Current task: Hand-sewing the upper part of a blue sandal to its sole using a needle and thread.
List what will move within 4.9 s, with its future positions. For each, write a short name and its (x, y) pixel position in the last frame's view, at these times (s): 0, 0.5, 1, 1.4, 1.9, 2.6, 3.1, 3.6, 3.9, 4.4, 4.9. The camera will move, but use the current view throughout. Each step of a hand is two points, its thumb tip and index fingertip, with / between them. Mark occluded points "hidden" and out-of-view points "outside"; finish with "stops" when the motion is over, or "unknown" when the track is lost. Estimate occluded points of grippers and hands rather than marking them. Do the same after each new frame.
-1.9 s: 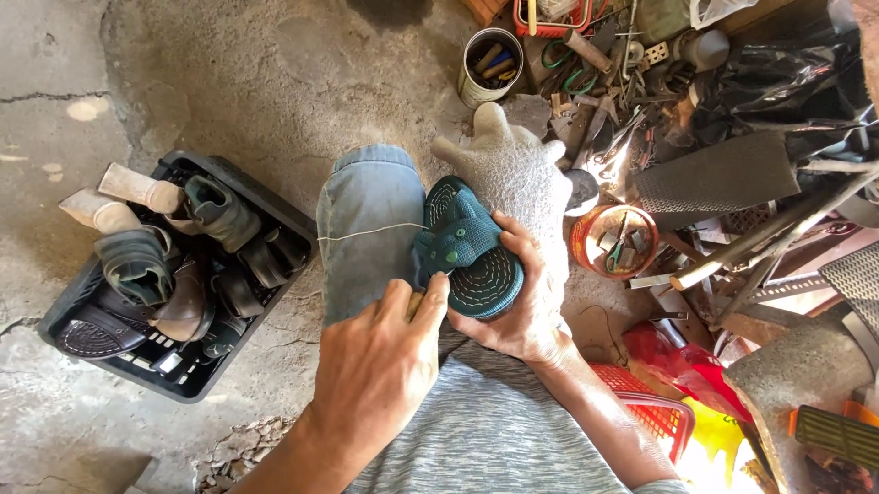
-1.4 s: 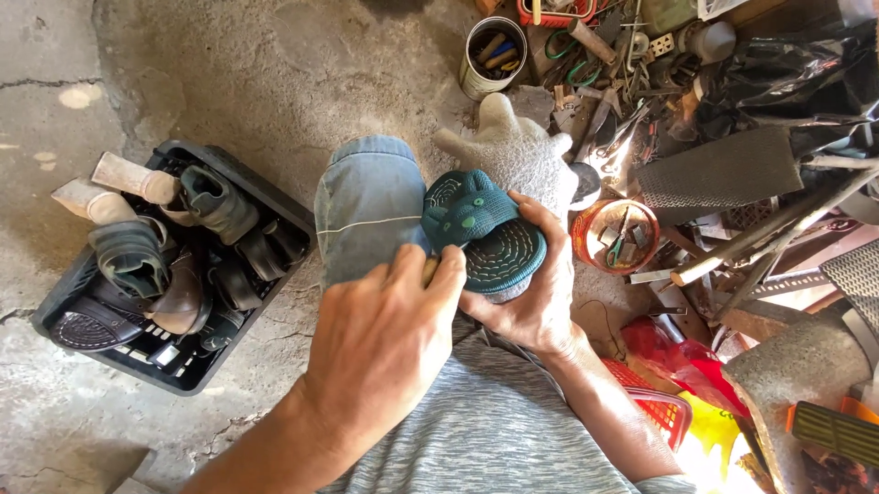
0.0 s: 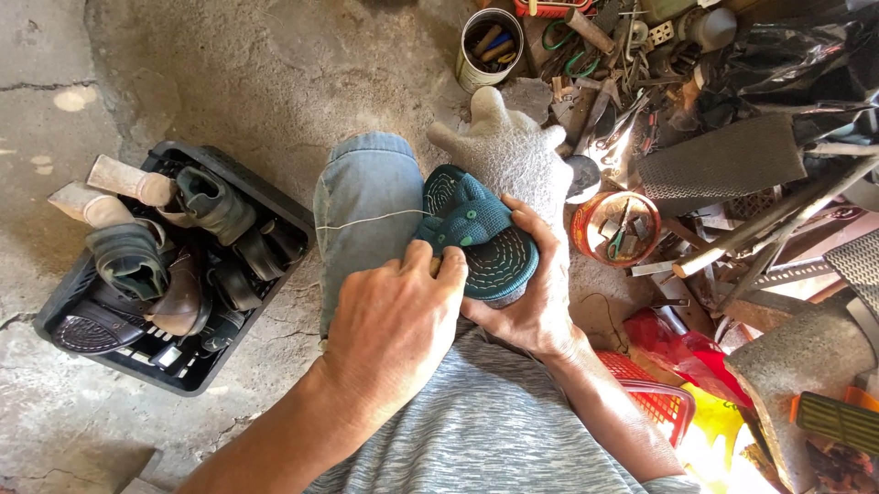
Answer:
blue rubber sandal: (477, 233) (485, 232) (518, 210) (591, 213) (583, 212) (474, 224) (450, 239) (448, 239) (450, 245) (457, 247) (457, 247)
wooden-handled stitching awl: (435, 263) (443, 259) (412, 267) (388, 273) (405, 255) (379, 260) (386, 273) (386, 276) (384, 288) (309, 330) (372, 318)
white sewing thread: (371, 218) (371, 218) (371, 218) (371, 218) (371, 218) (371, 218) (470, 246) (470, 254) (462, 257) (463, 245) (601, 299)
left hand: (442, 286)/(446, 242) (453, 281)/(457, 244) (429, 290)/(441, 252) (409, 276)/(410, 256) (426, 257)/(425, 241) (394, 264)/(389, 261) (401, 277)/(393, 267) (411, 275)/(395, 268) (407, 282)/(381, 284) (364, 320)/(324, 324) (417, 316)/(409, 288)
right hand: (451, 297)/(519, 214) (463, 299)/(535, 209) (476, 287)/(482, 230) (480, 291)/(496, 240) (486, 293)/(502, 238) (486, 249)/(483, 222) (485, 262)/(471, 249) (486, 259)/(475, 253) (481, 263)/(468, 266) (500, 263)/(484, 244) (691, 355)/(675, 333)

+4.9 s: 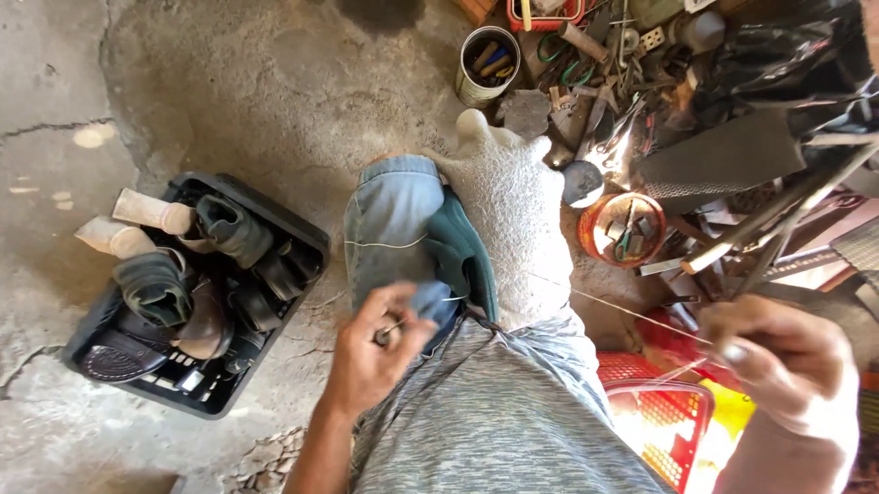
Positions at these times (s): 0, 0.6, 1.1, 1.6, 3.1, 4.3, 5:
blue rubber sandal: (461, 255) (461, 255) (461, 255) (461, 255) (528, 251) (520, 261) (523, 271)
wooden-handled stitching awl: (386, 331) (433, 340) (432, 331) (406, 329) (470, 285) (473, 295) (473, 302)
white sewing thread: (604, 302) (615, 259) (602, 254) (592, 257) (555, 283) (531, 305) (526, 291)
left hand: (429, 327)/(420, 300) (464, 321)/(456, 292) (466, 330)/(458, 346) (444, 330)/(447, 338) (488, 275)/(502, 265) (505, 314)/(514, 310) (504, 323)/(514, 322)
right hand: (696, 352)/(679, 332) (697, 317)/(684, 316) (718, 299)/(718, 274) (737, 263)/(777, 211) (575, 297)/(566, 277) (560, 318)/(557, 310) (558, 328)/(553, 319)

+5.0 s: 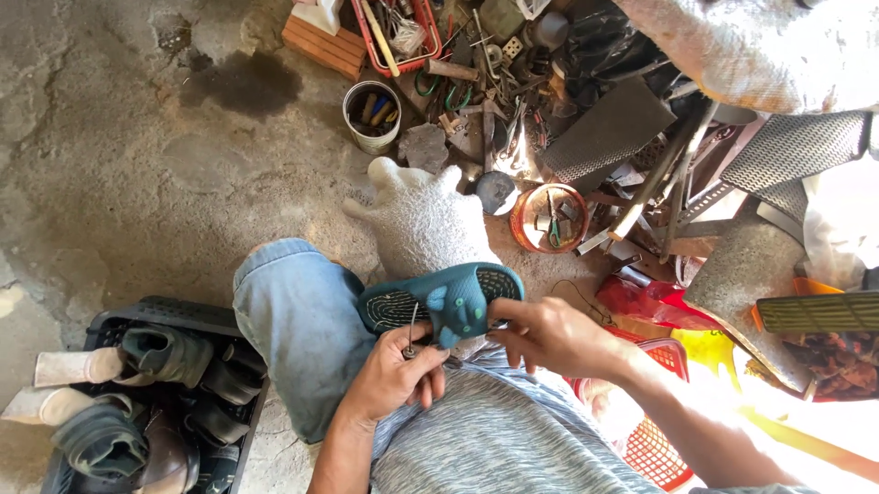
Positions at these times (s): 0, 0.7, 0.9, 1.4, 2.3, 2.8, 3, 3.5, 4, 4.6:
blue rubber sandal: (444, 301) (424, 273) (422, 269) (411, 275) (374, 311) (363, 319) (374, 310) (376, 301) (365, 299) (365, 299)
wooden-handled stitching awl: (409, 346) (372, 356) (373, 362) (376, 379) (350, 386) (305, 419) (339, 417) (366, 367) (349, 390) (346, 387)
white sewing thread: (466, 313) (452, 303) (445, 307) (422, 335) (394, 350) (354, 358) (370, 357) (391, 335) (402, 338) (388, 345)
left hand: (443, 355)/(454, 350) (402, 326)/(389, 295) (442, 320)/(436, 297) (410, 374)/(411, 378) (385, 381)/(390, 373) (348, 381)/(330, 389) (356, 389)/(346, 381) (377, 347)/(377, 337) (383, 381)/(388, 389) (382, 372)/(381, 395)
right hand: (491, 342)/(484, 335) (461, 317)/(462, 322) (458, 311)/(455, 316) (446, 322)/(433, 321) (419, 431)/(396, 421) (405, 362)/(371, 313) (408, 353)/(394, 311) (406, 345)/(399, 284) (517, 259)/(495, 244) (415, 293)/(403, 280)

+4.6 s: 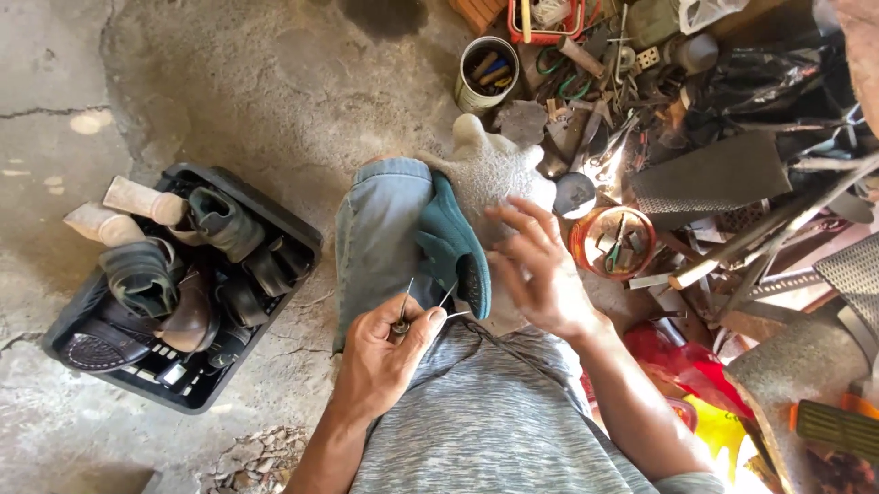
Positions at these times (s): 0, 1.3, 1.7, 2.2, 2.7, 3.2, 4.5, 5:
blue rubber sandal: (455, 247) (459, 244) (460, 242) (470, 228) (467, 227) (470, 231) (453, 231) (449, 239)
wooden-handled stitching awl: (400, 324) (421, 317) (410, 289) hidden hidden hidden (388, 263) (396, 290)
white sewing thread: (449, 301) (433, 263) (433, 263) (433, 263) (433, 263) (433, 263) (433, 263) (466, 240)
left hand: (439, 323)/(429, 344) (425, 340)/(438, 287) (411, 307)/(424, 259) (438, 265)/(428, 254) (438, 269)/(429, 256) (437, 290)/(436, 271) (399, 286)/(392, 216) (405, 281)/(389, 219)
right hand: (496, 261)/(488, 244) (448, 311)/(506, 238) (440, 305)/(501, 237) (452, 291)/(506, 220) (450, 295)/(505, 220) (468, 295)/(501, 235) (514, 237)/(527, 206) (483, 256)/(471, 238)

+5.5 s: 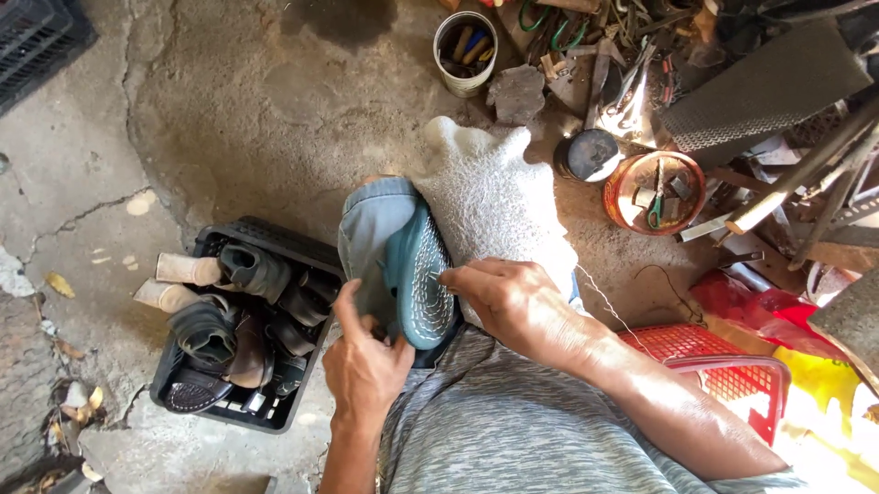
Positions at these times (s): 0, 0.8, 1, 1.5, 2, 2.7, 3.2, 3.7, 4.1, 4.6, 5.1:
blue rubber sandal: (420, 274) (437, 272) (437, 272) (438, 273) (427, 278) (452, 276) (440, 283) (445, 293) (450, 285) (441, 274) (442, 278)
wooden-handled stitching awl: (375, 329) (388, 360) (396, 358) (402, 359) (409, 348) (430, 380) (429, 385) (419, 378) (411, 372) (401, 364) (379, 373)
white sewing thread: (442, 279) (448, 316) (452, 318) (442, 322) (445, 318) (449, 335) (449, 337) (440, 314) (432, 299) (432, 331) (454, 320)
left hand: (411, 323)/(354, 283) (428, 346)/(388, 318) (435, 348)/(408, 340) (441, 352)/(432, 347) (447, 336)/(451, 331) (469, 361)/(454, 367) (469, 369)/(452, 365) (421, 321)/(425, 320) (435, 306)/(435, 286) (427, 374)/(428, 377) (411, 374)/(406, 389)
right hand: (466, 293)/(445, 281) (517, 312)/(513, 288) (496, 331)/(494, 327) (471, 344)/(459, 338) (463, 327)/(447, 268) (464, 331)/(479, 258) (485, 337)/(461, 271) (454, 344)/(469, 243) (454, 335)/(475, 240) (482, 323)/(471, 255) (649, 219)/(630, 212)

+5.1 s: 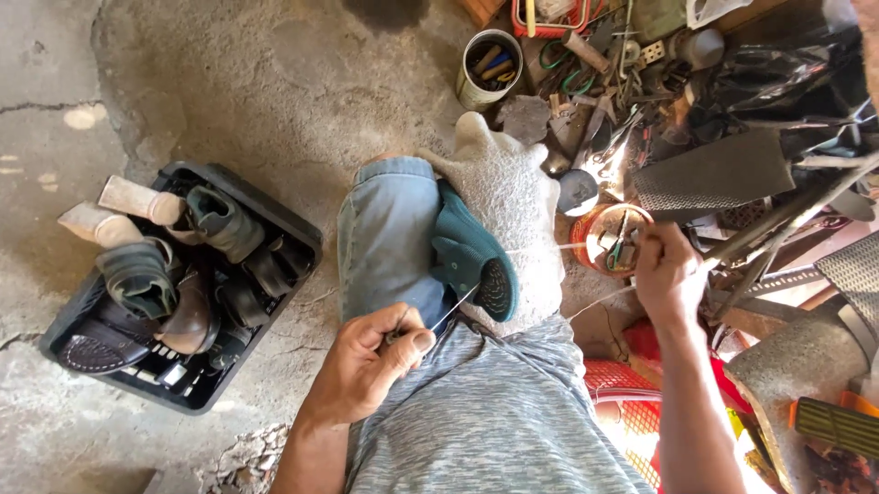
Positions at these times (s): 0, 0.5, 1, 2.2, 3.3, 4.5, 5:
blue rubber sandal: (472, 252) (472, 252) (472, 252) (475, 245) (484, 236) (481, 235) (481, 227)
wooden-handled stitching awl: (393, 338) (413, 339) hidden (429, 304) (445, 271) hidden hidden
white sewing thread: (460, 302) (468, 306) (447, 292) (457, 249) stops
left hand: (430, 344)/(418, 359) (448, 340)/(449, 357) (413, 300)/(423, 306) (433, 326)/(447, 277) (456, 298)/(458, 266) (455, 293)/(454, 270) (450, 302)/(462, 269)
right hand: (640, 244)/(624, 235) (518, 277)/(519, 278) (552, 277)/(567, 258) (460, 300)/(509, 232) (469, 295)/(519, 220) (467, 293)/(503, 219) (498, 281)/(504, 262)

